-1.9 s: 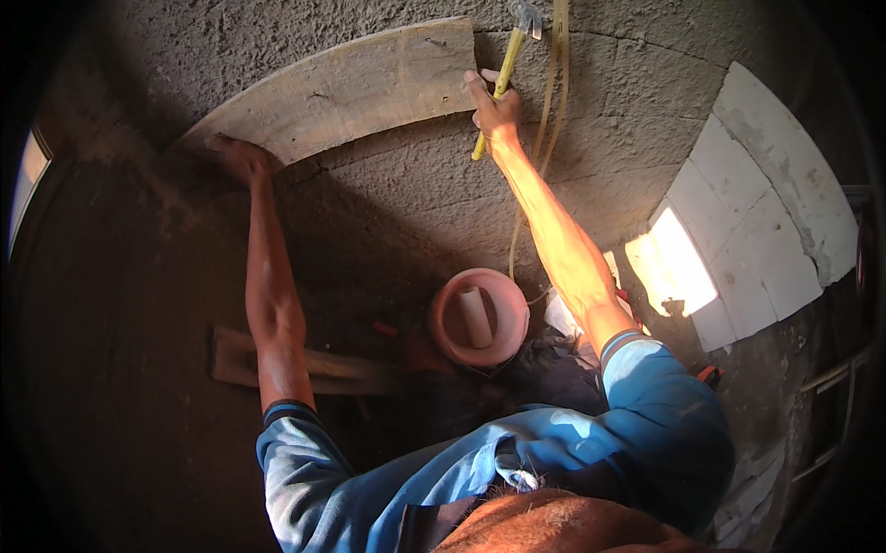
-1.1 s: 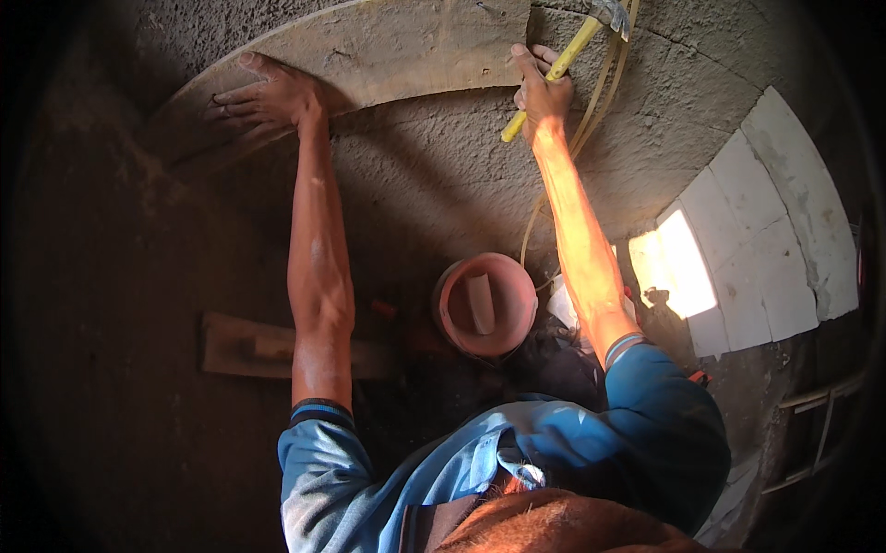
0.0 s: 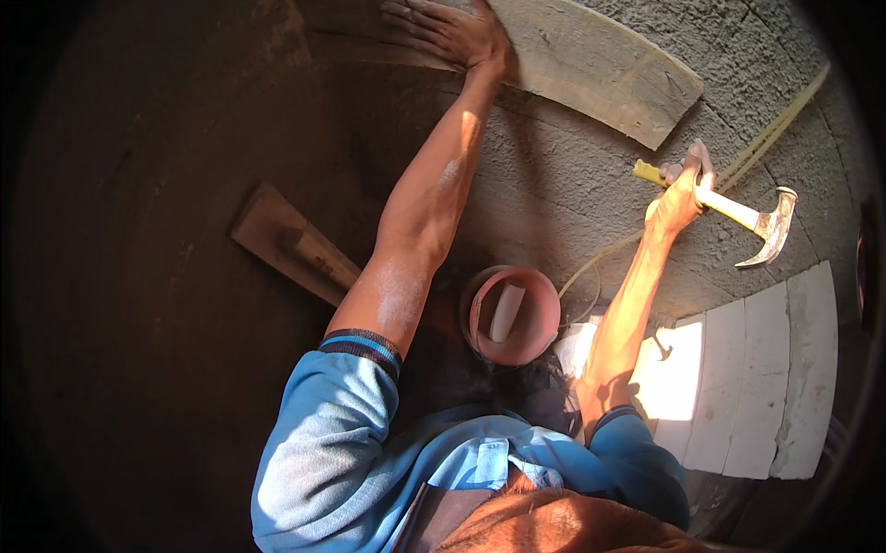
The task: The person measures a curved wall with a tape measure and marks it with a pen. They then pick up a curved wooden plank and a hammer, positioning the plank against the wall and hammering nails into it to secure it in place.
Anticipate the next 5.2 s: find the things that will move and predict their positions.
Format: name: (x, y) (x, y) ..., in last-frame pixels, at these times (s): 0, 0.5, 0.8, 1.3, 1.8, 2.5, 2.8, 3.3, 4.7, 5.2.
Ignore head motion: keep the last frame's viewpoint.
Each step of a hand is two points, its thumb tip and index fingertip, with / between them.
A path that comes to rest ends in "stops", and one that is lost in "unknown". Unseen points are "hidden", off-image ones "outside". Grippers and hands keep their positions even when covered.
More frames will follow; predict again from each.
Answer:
wooden plank with nails: (533, 44) (532, 42) (527, 39) (524, 39) (525, 37) (527, 40) (519, 36) (523, 37) (287, 352) (285, 383)
yellow-handled claw hammer: (727, 207) (699, 138) (699, 133) (700, 139) (703, 140) (705, 149) (702, 147) (702, 148) hidden hidden
left hand: outside outside outside outside outside outside outside outside (277, 349)/(296, 325) (266, 381)/(285, 368)
right hand: (696, 149)/(694, 146) (656, 109)/(675, 116) (662, 107)/(675, 113) (665, 113)/(672, 120) (670, 112)/(671, 120) stops

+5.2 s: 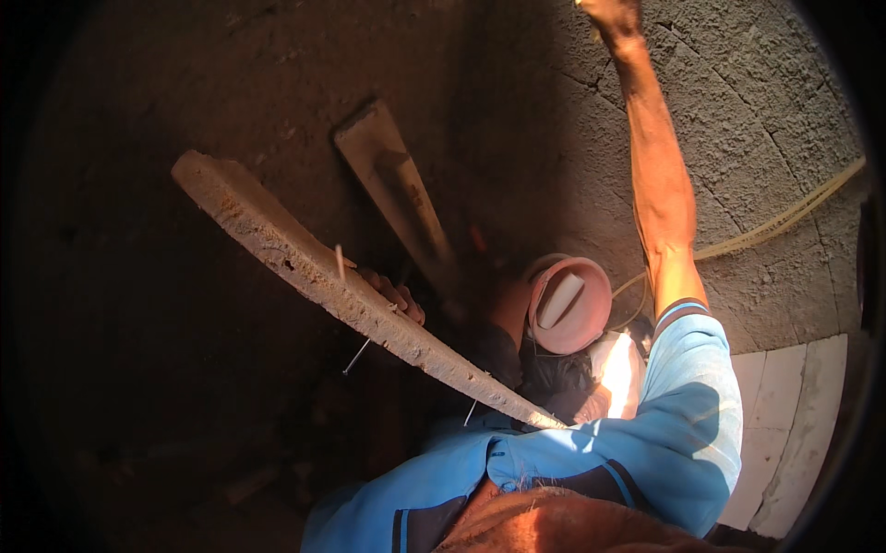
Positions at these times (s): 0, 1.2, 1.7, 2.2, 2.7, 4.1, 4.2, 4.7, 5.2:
wooden plank with nails: (357, 304) (363, 290) (370, 286) (375, 284) (374, 286) (384, 270) (372, 287) (386, 266) (515, 165)
yellow-handled claw hammer: hidden (574, 35) (504, 33) (495, 41) hidden (492, 65) (480, 93) (512, 18) (679, 102)
left hand: (332, 298)/(366, 286) (343, 296)/(369, 274) (355, 298)/(378, 277) (348, 302)/(371, 281) (343, 303)/(366, 281) (345, 306)/(368, 283) (343, 311)/(366, 287) (346, 312)/(365, 289) (429, 129)/(450, 113)
right hand: outside outside (517, 60)/(525, 69) (506, 42)/(518, 35) outside (513, 66)/(522, 64) (495, 97)/(502, 95) (528, 37)/(537, 34) (658, 134)/(648, 136)

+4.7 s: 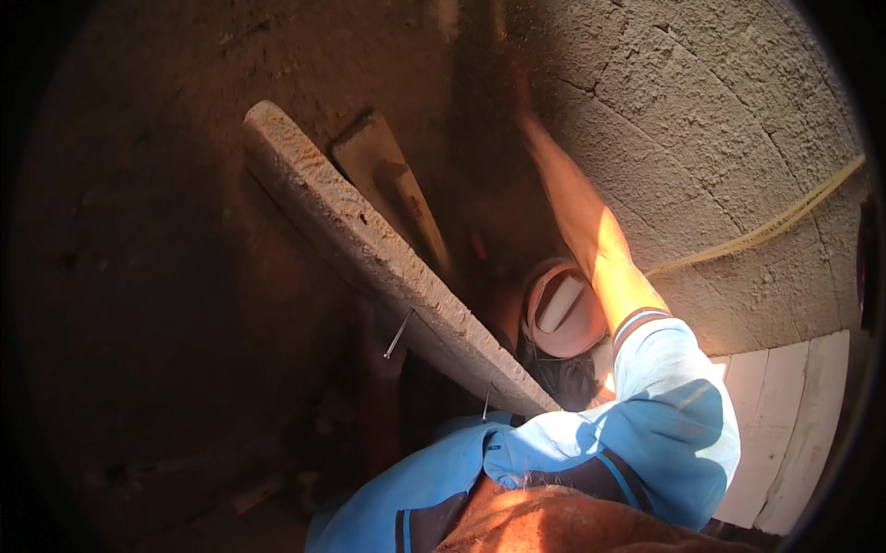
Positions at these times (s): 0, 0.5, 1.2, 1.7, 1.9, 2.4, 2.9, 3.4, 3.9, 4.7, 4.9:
wooden plank with nails: (388, 276) (506, 177) (622, 39) (643, 60) (632, 51) (653, 57) (651, 54) (624, 48) (627, 49) (631, 45) (622, 42)
yellow-handled claw hammer: (500, 25) (668, 104) (788, 199) (757, 173) (758, 171) (746, 163) (750, 177) (754, 214) (757, 235) (699, 239) (696, 237)
left hand: (351, 323)/(368, 299) (421, 148)/(442, 128) (534, 12)/(545, 35) (525, 8)/(531, 18) (510, 11)/(517, 22) outside outside stops
right hand: (516, 44)/(526, 40) (648, 138)/(639, 139) (772, 219)/(767, 204) (742, 172)/(744, 160) (741, 166)/(744, 153) (737, 159)/(726, 157) (744, 167)/(736, 154) (743, 202)/(731, 209) (760, 234)/(741, 227) (706, 232)/(697, 241) (704, 230)/(695, 240)

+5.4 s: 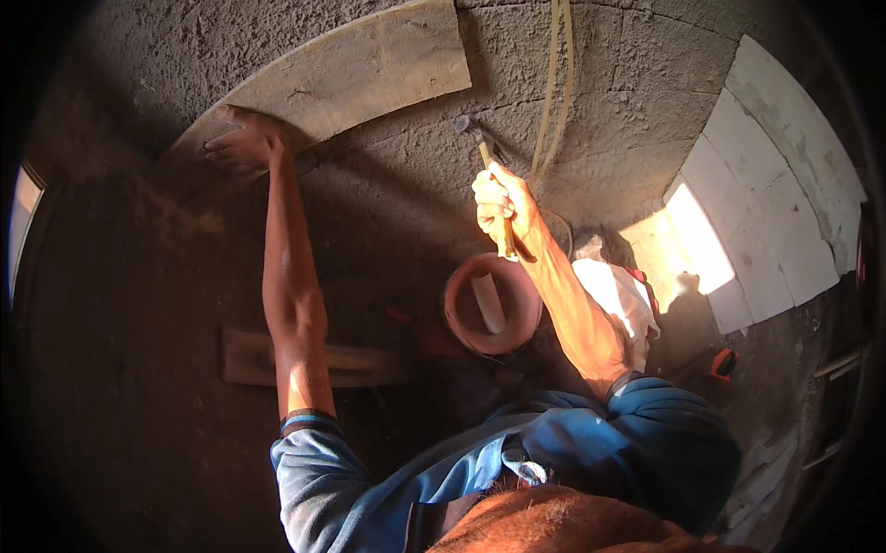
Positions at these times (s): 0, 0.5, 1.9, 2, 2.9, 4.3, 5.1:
yellow-handled claw hammer: (493, 173) (522, 109) (522, 64) (500, 64) (514, 120) (396, 238) (235, 109)
left hand: (226, 107)/(207, 150) (229, 106)/(211, 149) (229, 109)/(211, 149) (229, 109)/(210, 150) (242, 100)/(219, 140) (244, 100)/(219, 139) (264, 91)/(216, 138)
right hand: (494, 157)/(492, 174) (488, 118)/(495, 127) (499, 79)/(508, 95) (483, 83)/(496, 91) (520, 140)/(498, 133) (403, 248)/(407, 241) (268, 92)/(259, 87)

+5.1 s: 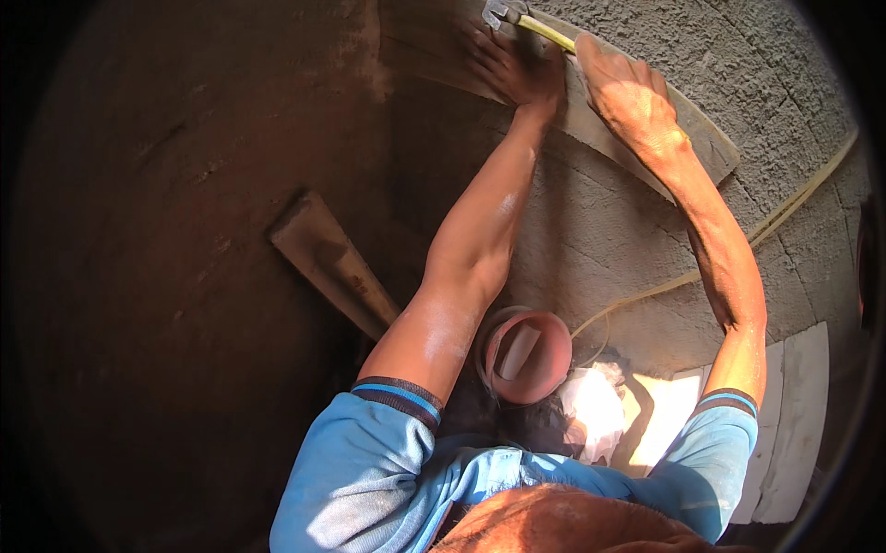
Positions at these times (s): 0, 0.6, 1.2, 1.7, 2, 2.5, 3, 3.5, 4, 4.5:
yellow-handled claw hammer: (561, 40) (753, 182) (731, 275) (701, 284) (767, 229) (747, 212) (729, 292) (713, 310) (679, 204) (701, 232)
left hand: (552, 41)/(477, 25) (538, 56)/(463, 16) (531, 53)/(461, 10) (529, 54)/(458, 7) (527, 54)/(452, 7) (525, 54)/(452, 8) (531, 53)/(457, 8) (533, 54)/(459, 6) (524, 54)/(449, 6) (542, 56)/(462, 10)
right hand: (601, 67)/(599, 55) (741, 196)/(721, 197) (724, 285)/(710, 267) (706, 282)/(690, 272) (765, 223)/(748, 224) (744, 214)/(733, 225) (714, 278)/(698, 269) (698, 252)/(690, 246) (668, 205)/(661, 213) (688, 211)/(674, 216)

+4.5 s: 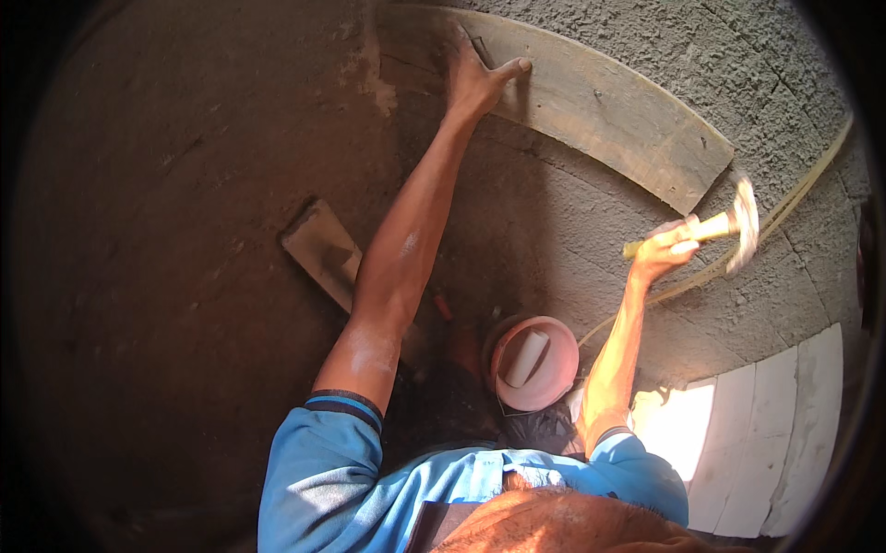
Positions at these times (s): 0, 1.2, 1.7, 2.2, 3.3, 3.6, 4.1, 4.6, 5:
wooden plank with nails: (570, 91) (579, 106) (576, 109) (572, 92) (560, 81) (558, 81) (574, 88) (557, 80) (557, 80)
yellow-handled claw hammer: (699, 232) (730, 236) (624, 149) (632, 132) (570, 39) (518, 32) (545, 69) (692, 400) (637, 496)
left hand: (526, 66)/(448, 28) (520, 56)/(445, 16) (524, 61)/(449, 20) (526, 61)/(455, 26) (527, 54)/(493, 25) (527, 60)/(483, 27) (533, 68)/(473, 35) (583, 67)/(546, 12) (581, 74)/(562, 20)
right hand: (683, 211)/(671, 218) (652, 186)/(661, 185) (624, 169)/(637, 173) (631, 152)/(644, 157) (532, 52)/(547, 46) (520, 55)/(534, 45) (562, 87)/(578, 81) (678, 410)/(676, 416) (634, 499)/(621, 510)

